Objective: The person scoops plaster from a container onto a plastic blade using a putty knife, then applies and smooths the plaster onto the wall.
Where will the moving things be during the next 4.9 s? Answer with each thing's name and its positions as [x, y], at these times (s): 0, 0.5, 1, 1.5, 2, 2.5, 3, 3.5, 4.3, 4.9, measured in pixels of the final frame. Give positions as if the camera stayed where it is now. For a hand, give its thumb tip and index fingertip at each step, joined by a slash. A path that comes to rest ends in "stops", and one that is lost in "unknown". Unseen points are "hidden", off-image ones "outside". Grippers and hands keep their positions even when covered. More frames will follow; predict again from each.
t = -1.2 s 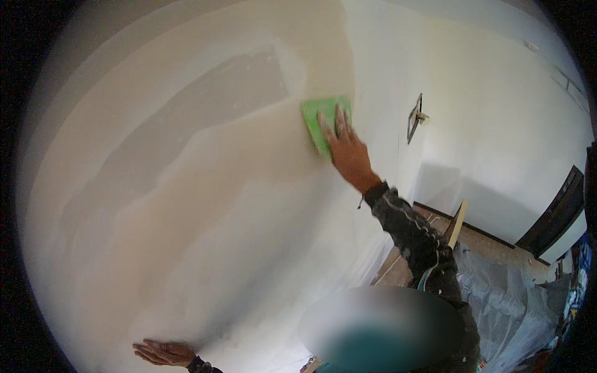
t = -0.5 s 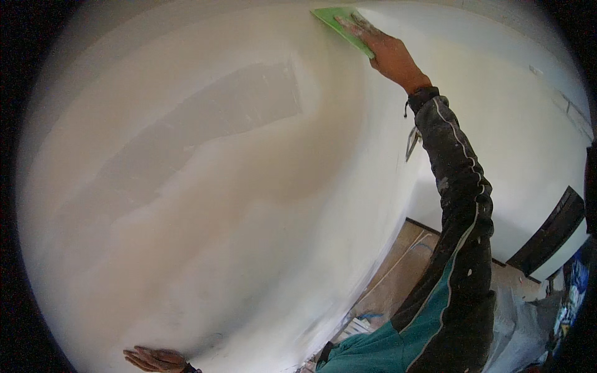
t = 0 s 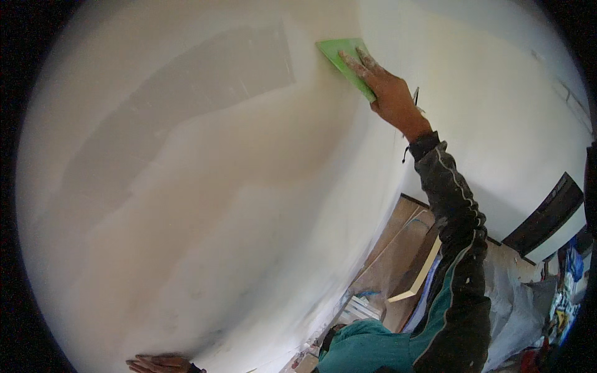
green plastic plastering blade: [346, 62] [338, 127] [278, 153] [332, 220] [357, 102] [294, 19] [292, 28] [277, 46] [273, 48] [288, 34]
left hand: [153, 359]/[132, 355] [168, 352]/[145, 346] [164, 341]/[142, 336] [158, 350]/[141, 344] [169, 350]/[144, 348] [171, 357]/[145, 356] [171, 353]/[147, 351] [170, 356]/[148, 356] [171, 347]/[148, 346] unknown
right hand: [371, 94]/[347, 56] [355, 159]/[344, 119] [285, 199]/[295, 145] [345, 226]/[334, 211] [355, 139]/[364, 92] [283, 62]/[303, 16] [329, 55]/[299, 17] [325, 74]/[278, 43] [309, 69]/[275, 42] [324, 59]/[288, 29]

